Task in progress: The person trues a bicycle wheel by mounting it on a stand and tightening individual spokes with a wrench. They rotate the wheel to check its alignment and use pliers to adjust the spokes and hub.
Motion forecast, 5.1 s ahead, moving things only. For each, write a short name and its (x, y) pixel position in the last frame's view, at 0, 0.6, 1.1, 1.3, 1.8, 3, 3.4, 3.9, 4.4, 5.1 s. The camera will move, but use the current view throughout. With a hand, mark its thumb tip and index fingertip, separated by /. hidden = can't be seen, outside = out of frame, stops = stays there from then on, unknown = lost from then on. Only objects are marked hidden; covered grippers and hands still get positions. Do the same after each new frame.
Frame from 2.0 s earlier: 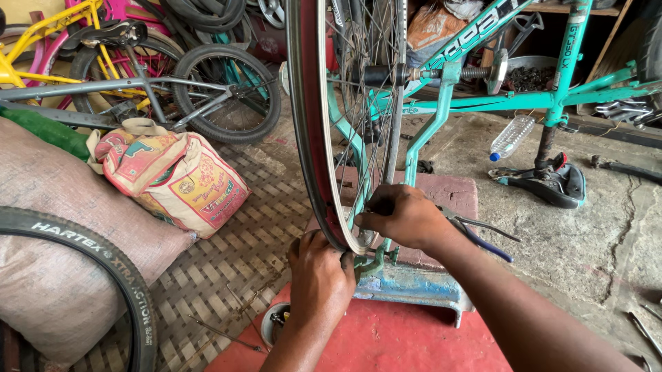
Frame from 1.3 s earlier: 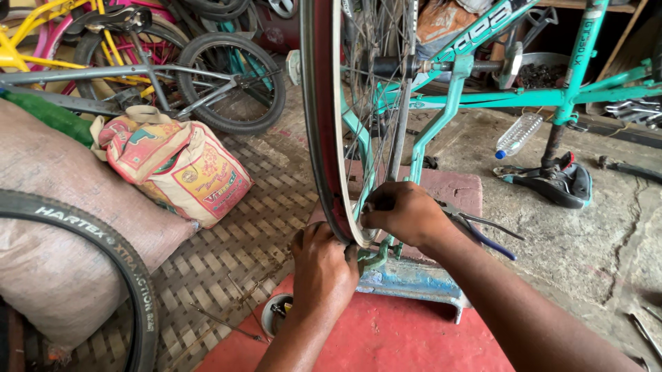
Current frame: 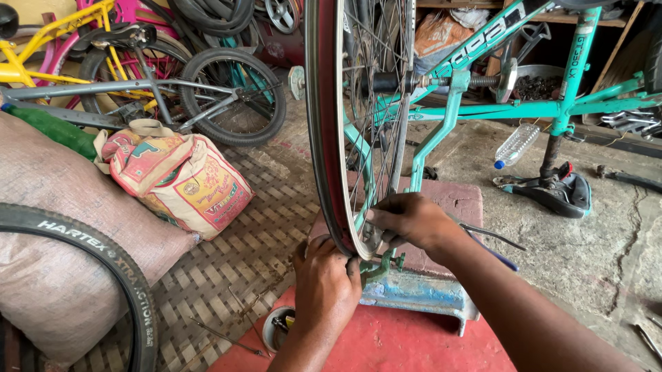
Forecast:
small round metal spoke wrench: (369, 231) (367, 231) (363, 227) (361, 225) (375, 222) (373, 235) (369, 228) (367, 226) (392, 211) (372, 230)
right hand: (372, 217)/(373, 213) (367, 222)/(361, 215) (360, 221)/(369, 224) (367, 222)/(374, 223) (379, 228)/(370, 214) (378, 221)/(372, 208) (376, 218)/(372, 216) (372, 231)/(367, 218) (397, 210)/(391, 198) (372, 239)/(385, 230)

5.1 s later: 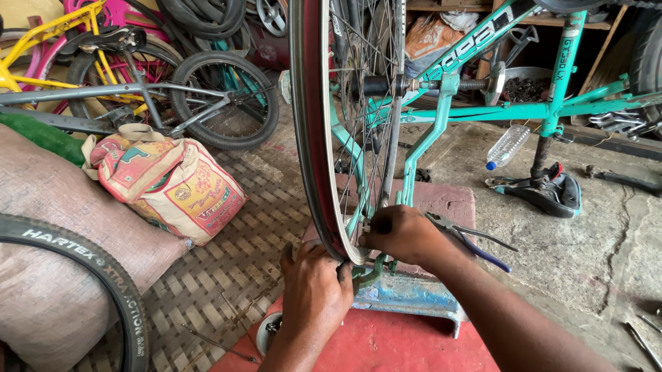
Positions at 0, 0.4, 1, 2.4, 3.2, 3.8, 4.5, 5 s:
small round metal spoke wrench: (365, 232) (370, 229) (368, 229) (356, 226) (354, 226) (356, 224) (359, 223) (421, 205)
left hand: (349, 265)/(351, 256) (352, 263)/(351, 258) (350, 262)/(352, 258) (348, 264)/(349, 255) (348, 266)/(351, 256) (347, 264)/(348, 254) (352, 264)/(352, 248) (362, 286)/(352, 250)
right hand: (365, 242)/(378, 233) (374, 230)/(371, 217) (368, 232)/(375, 221) (369, 219)/(360, 210) (362, 233)/(352, 221) (348, 226)/(372, 222) (362, 223)/(357, 216) (431, 201)/(430, 191)

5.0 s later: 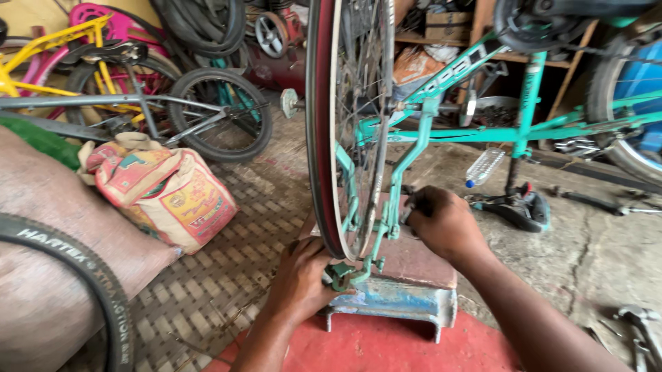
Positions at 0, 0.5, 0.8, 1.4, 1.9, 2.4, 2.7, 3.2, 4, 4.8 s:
bicycle wheel with red-lined rim: (350, 118) (386, 128) (379, 137) (372, 137) (381, 133) (379, 133) (379, 133) (374, 135) stops
small round metal spoke wrench: (404, 214) (445, 242) (447, 264) (430, 269) (423, 267) (420, 268) (420, 266) (417, 268) stops
left hand: (350, 287)/(342, 254) (389, 318)/(366, 278) (368, 276)/(355, 251) (360, 265)/(352, 272) (330, 274)/(329, 262) (337, 278)/(335, 245) (339, 278)/(339, 260) (356, 285)/(355, 274) (361, 284)/(354, 277) (365, 277)/(357, 269)
right hand: (413, 210)/(413, 201) (451, 244)/(453, 230) (453, 265)/(445, 254) (434, 267)/(427, 260) (429, 263)/(420, 260) (427, 269)/(417, 264) (428, 265)/(417, 256) (424, 266)/(415, 260) (422, 272)/(413, 262) (420, 273)/(411, 264)

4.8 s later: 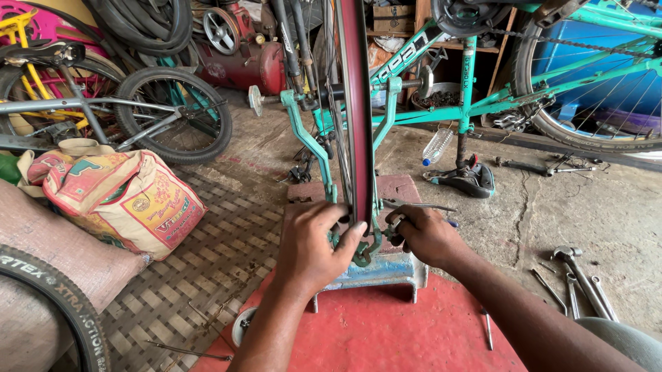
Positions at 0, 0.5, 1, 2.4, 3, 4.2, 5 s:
bicycle wheel with red-lined rim: (351, 103) (348, 104) (334, 100) (317, 107) stops
small round metal spoke wrench: (394, 225) (393, 227) (383, 196) (344, 204) (342, 210) (350, 193) (338, 207)
left hand: (360, 223)/(351, 219) (356, 240)/(347, 244) (356, 239)/(349, 230) (334, 231)/(334, 226) (333, 234)/(331, 230) (332, 231)/(331, 224) (335, 235)/(335, 221)
right hand: (400, 224)/(391, 220) (401, 226)/(392, 220) (390, 191)/(378, 184) (346, 200)/(344, 195) (346, 208)/(343, 199) (350, 189)/(347, 187) (339, 202)/(339, 200)

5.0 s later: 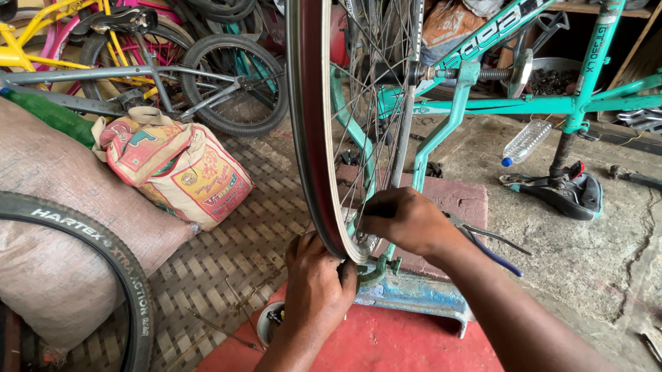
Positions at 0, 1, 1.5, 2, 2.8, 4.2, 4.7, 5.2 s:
small round metal spoke wrench: (361, 229) (378, 228) (375, 225) (367, 228) hidden (367, 234) (393, 211) (379, 219)
right hand: (362, 225)/(365, 219) (382, 207)/(377, 210) (387, 214)/(377, 211) (374, 214)/(368, 213) (366, 222)/(373, 217) (363, 224)/(361, 211) (394, 208)/(390, 199) (385, 214)/(383, 206)

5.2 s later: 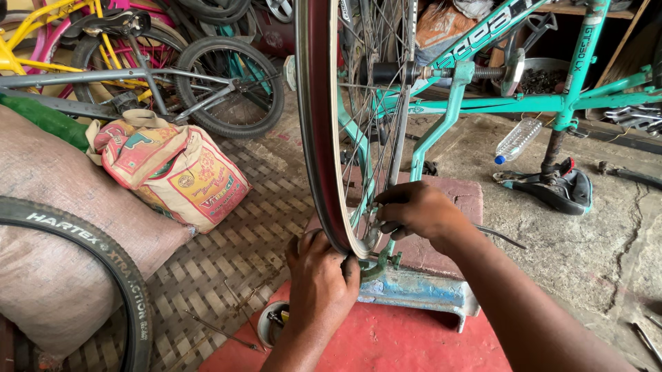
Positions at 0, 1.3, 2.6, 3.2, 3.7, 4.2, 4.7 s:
bicycle wheel with red-lined rim: (356, 101) (356, 99) (357, 101) (358, 102) (360, 103) (368, 99) (375, 104)
small round metal spoke wrench: (374, 218) (365, 220) (366, 228) (367, 233) (368, 237) (411, 219) (428, 242)
left hand: (352, 260)/(352, 252) (351, 259)/(352, 251) (350, 260)/(353, 251) (352, 261)/(352, 252) (350, 261)/(352, 252) (317, 209)/(323, 203) (356, 226)/(348, 215)
right hand: (381, 212)/(378, 205) (370, 223)/(368, 212) (368, 216)/(368, 211) (366, 224)/(371, 216) (366, 223)/(360, 214) (418, 218)/(412, 209) (427, 251)/(427, 237)

